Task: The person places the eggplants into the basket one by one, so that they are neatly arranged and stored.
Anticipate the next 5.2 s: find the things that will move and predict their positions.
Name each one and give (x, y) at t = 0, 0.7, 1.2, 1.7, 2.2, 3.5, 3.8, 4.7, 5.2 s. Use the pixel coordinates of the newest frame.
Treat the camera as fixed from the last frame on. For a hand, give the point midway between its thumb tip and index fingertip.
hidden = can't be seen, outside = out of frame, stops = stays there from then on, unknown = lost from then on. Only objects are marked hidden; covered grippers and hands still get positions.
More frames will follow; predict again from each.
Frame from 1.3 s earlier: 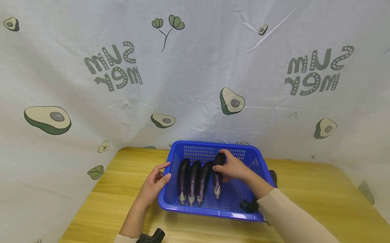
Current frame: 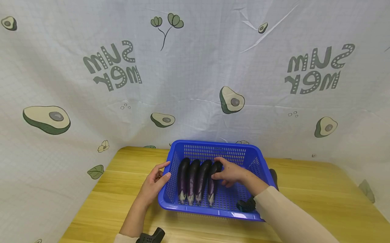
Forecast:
dark eggplant with a broad cream cap: (275, 182) (275, 182) (275, 182) (275, 182) (275, 182) (284, 191) (292, 188) (276, 171) (254, 166)
right hand: (221, 169) (228, 158) (264, 156) (301, 170) (292, 181) (290, 178) (300, 173) (284, 154) (261, 151)

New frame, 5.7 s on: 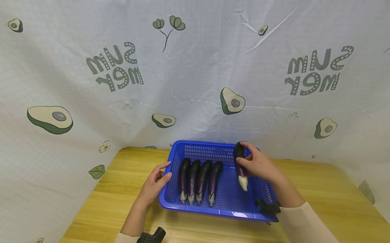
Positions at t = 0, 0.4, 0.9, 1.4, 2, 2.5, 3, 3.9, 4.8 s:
dark eggplant with a broad cream cap: (241, 166) (234, 173) (228, 181) (224, 184) stops
right hand: (246, 153) (239, 160) (232, 168) (229, 171) (228, 173) (232, 166) (257, 154) (290, 181) unknown

